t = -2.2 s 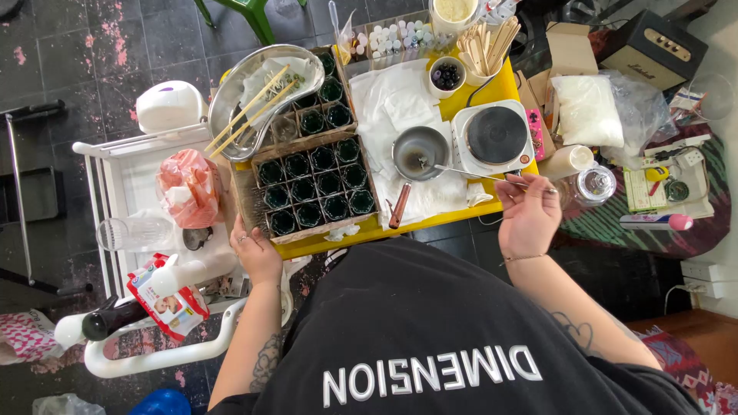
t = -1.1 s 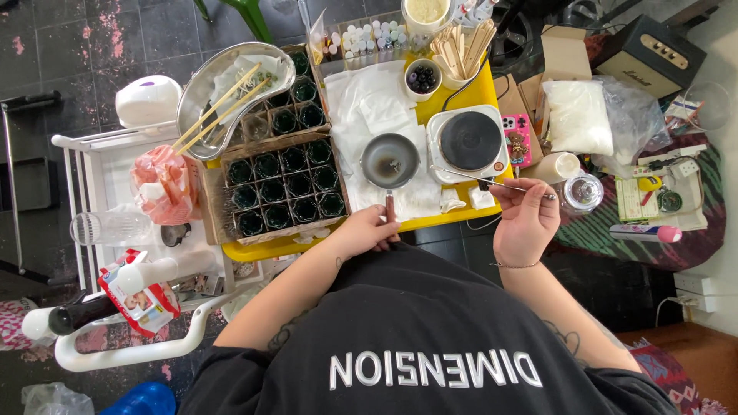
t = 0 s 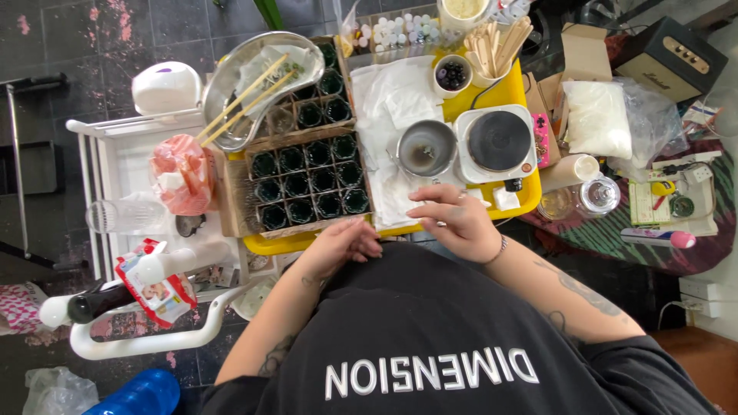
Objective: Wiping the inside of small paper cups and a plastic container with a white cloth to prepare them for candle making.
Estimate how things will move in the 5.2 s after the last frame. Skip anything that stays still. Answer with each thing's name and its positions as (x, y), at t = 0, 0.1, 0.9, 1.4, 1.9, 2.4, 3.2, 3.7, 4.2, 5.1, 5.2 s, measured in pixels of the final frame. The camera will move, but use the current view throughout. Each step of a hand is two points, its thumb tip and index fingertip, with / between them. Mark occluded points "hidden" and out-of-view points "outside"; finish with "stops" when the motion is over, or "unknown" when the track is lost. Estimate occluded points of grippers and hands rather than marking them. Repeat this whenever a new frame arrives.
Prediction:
small metal saucepan with wooden handle: (427, 149) (427, 149) (427, 149) (427, 149) (427, 149) (427, 149) (427, 149) (427, 149) (427, 149) (401, 174) (397, 168)
crumpled white tissue: (170, 182) (170, 182) (170, 182) (170, 182) (170, 182) (170, 182) (170, 182) (176, 176) (80, 147) (229, 187) (258, 185)
left hand: (359, 222)/(373, 236) (339, 226)/(355, 244) (273, 218)/(292, 237) (278, 213)/(289, 237) (284, 210)/(291, 233) (307, 211)/(310, 232) (246, 199)/(248, 193) (166, 176)/(164, 176) (38, 143)/(37, 141) (192, 160)/(183, 148) (213, 162)/(207, 149)
right hand: (430, 217)/(416, 211) (399, 223)/(390, 215) (380, 214)/(354, 193) (376, 222)/(360, 195) (385, 224)/(377, 204) (479, 236)/(485, 236) (492, 211)/(501, 208) (469, 205)/(476, 204) (441, 208)/(456, 199) (399, 226)/(421, 219) (393, 226)/(420, 210)

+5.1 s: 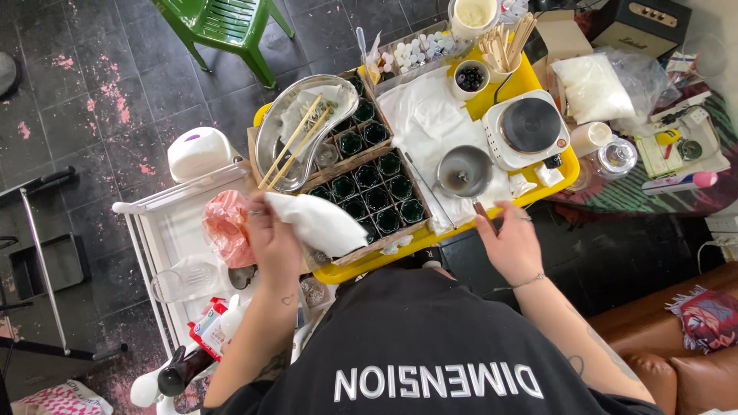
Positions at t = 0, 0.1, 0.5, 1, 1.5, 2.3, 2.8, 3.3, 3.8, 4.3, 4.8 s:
crumpled white tissue: (319, 222) (351, 212) (452, 204) (457, 216) (504, 167) (486, 191) (434, 201) (390, 248) (371, 255) stops
left hand: (283, 206)/(273, 196) (307, 201)/(301, 190) (432, 220)/(437, 215) (468, 227)/(461, 180) (531, 176)/(542, 142) (499, 190)/(486, 137) (456, 249)/(456, 220) (392, 264)/(397, 253) (371, 275)/(366, 271) (372, 273)/(365, 261) (372, 273)/(365, 260)
right hand: (479, 219)/(495, 208) (484, 218)/(502, 198) (469, 224)/(455, 181) (480, 213)/(466, 198) (620, 79)/(587, 34) (523, 163)/(468, 139) (447, 169)/(435, 175) (415, 216)/(381, 209) (511, 219)/(504, 226) (454, 228)/(448, 241) (438, 223)/(434, 235)

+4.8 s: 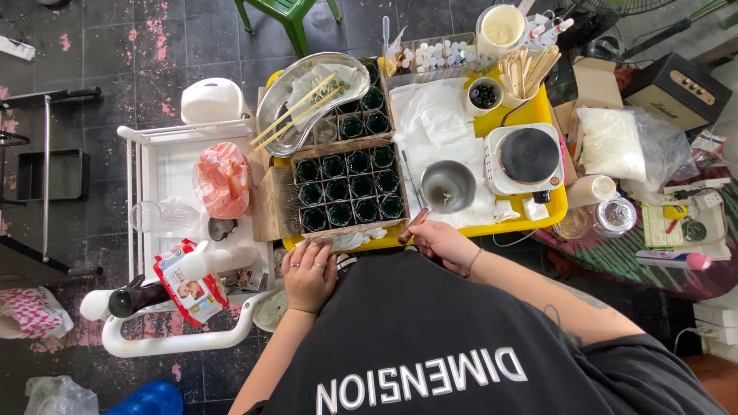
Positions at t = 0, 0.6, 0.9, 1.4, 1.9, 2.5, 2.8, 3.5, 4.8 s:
small metal saucepan with wooden handle: (447, 187) (441, 166) (437, 165) (444, 168) stops
crumpled white tissue: (348, 240) (348, 240) (348, 240) (348, 240) (348, 240) (348, 240) (348, 240) (348, 240) (398, 275)
white tissue sheet: hidden hidden hidden hidden hidden hidden (201, 160) (200, 220) (441, 235)
left hand: (332, 256)/(329, 242) (329, 257)/(325, 242) (325, 258)/(321, 245) (249, 227)/(242, 216) (224, 172)/(216, 172) (221, 172)/(214, 173) (213, 167)/(202, 168) (167, 170)/(168, 165) (422, 225)/(422, 222)
right hand: (412, 228)/(405, 238) (421, 226)/(417, 233) (419, 221)/(418, 230) (436, 215)/(422, 228) (443, 222)/(429, 226) (445, 242)/(437, 239) (444, 237)/(436, 234) (464, 236)/(461, 229) (510, 232)/(507, 222)

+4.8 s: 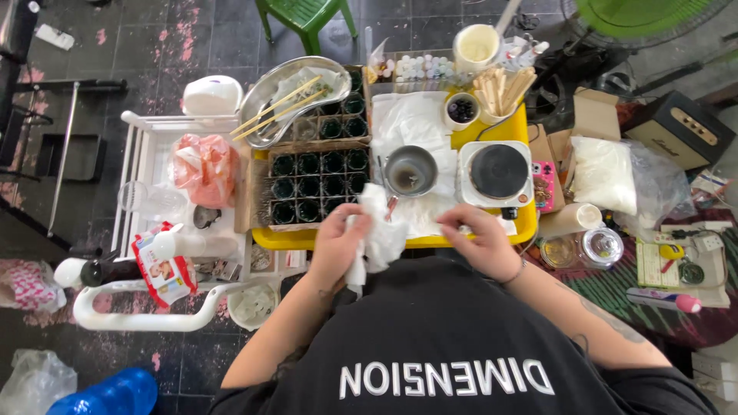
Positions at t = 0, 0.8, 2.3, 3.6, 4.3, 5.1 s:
crumpled white tissue: (356, 271) (389, 266) (370, 264) hidden (377, 264) (325, 246)
white tissue sheet: (382, 228) (458, 219) (469, 236) (470, 213) (468, 210) (416, 233)
left hand: (363, 216)/(365, 213) (429, 212)/(435, 205) (400, 222)/(424, 220) (398, 215)/(413, 216) (438, 202)/(428, 182) (386, 215)/(386, 201)
right hand: (444, 230)/(441, 220) (494, 201)/(475, 205) (508, 226)/(504, 227) (508, 218)/(503, 211) (506, 207)/(503, 188) (433, 240)/(438, 221)

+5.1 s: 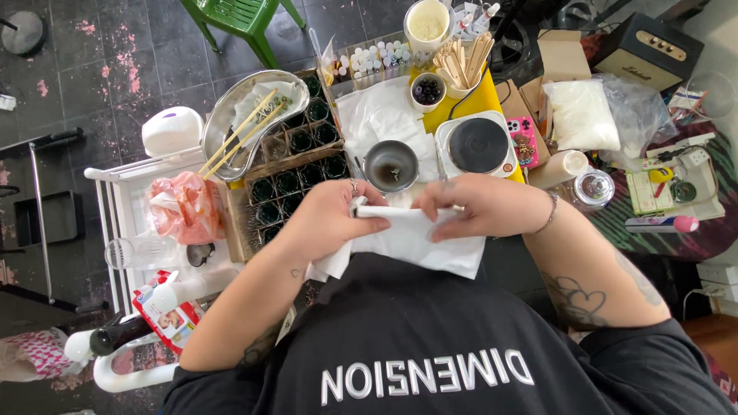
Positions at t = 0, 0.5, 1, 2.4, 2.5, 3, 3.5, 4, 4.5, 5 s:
crumpled white tissue: (332, 264) (306, 246) (323, 273) (274, 272) (259, 276) (220, 297) (129, 295) (159, 288) (36, 357) hidden
white tissue sheet: (421, 239) (398, 176) (375, 202) (445, 216) (437, 211) (428, 203) (422, 207) stops
white spray bottle: (190, 286) (190, 286) (190, 286) (190, 286) (190, 286) (190, 286) (185, 288) (194, 282) (134, 299) (424, 209)
left hand: (387, 227)/(383, 212) (327, 175)/(329, 158) (354, 216)/(356, 207) (272, 219)/(278, 209) (250, 225)/(255, 215) (192, 252)/(193, 242) (126, 281)/(109, 279) (180, 295)/(153, 297) (107, 323)/(58, 290) (457, 208)/(434, 180)
right hand: (439, 241)/(439, 221) (405, 212)/(394, 167) (401, 216)/(390, 201) (448, 219)/(463, 217) (442, 214)/(458, 219) (421, 208)/(422, 199) (395, 242)/(396, 210) (400, 245)/(412, 223) (417, 243)/(421, 224) (460, 249)/(440, 223)

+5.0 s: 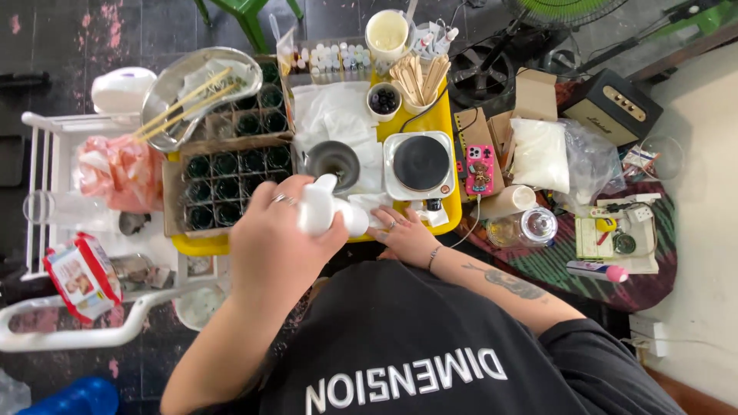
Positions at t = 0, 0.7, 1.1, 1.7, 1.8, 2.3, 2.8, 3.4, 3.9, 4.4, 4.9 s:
crumpled white tissue: hidden hidden hidden (297, 267) (289, 266) (284, 261) (335, 253) (412, 283) (471, 243) (431, 251) (440, 240)
white spray bottle: (332, 212) (364, 191) (372, 190) (380, 199) stops
stack of paper cups: (510, 202) (510, 202) (510, 202) (510, 202) (510, 202) (510, 202) (510, 202) (510, 202) (521, 195) (508, 194) (554, 190)
left hand: (336, 215)/(312, 182) (377, 195)/(348, 171) (398, 197)/(353, 170) (281, 216)/(296, 196) (274, 218)/(291, 200) (287, 213)/(300, 215) (343, 267)/(361, 244) (402, 273)/(425, 288) (460, 240)/(484, 237) (425, 253)/(440, 245) (440, 246)/(444, 240)
right hand: (384, 260)/(369, 230) (382, 245)/(367, 228) (373, 232)/(382, 191) (367, 228)/(371, 201) (366, 226)/(373, 196) (388, 237)/(409, 219) (333, 277)/(325, 254) (456, 268)/(442, 265) (535, 207)/(547, 190) (524, 196)/(523, 181) (579, 195)/(585, 168)

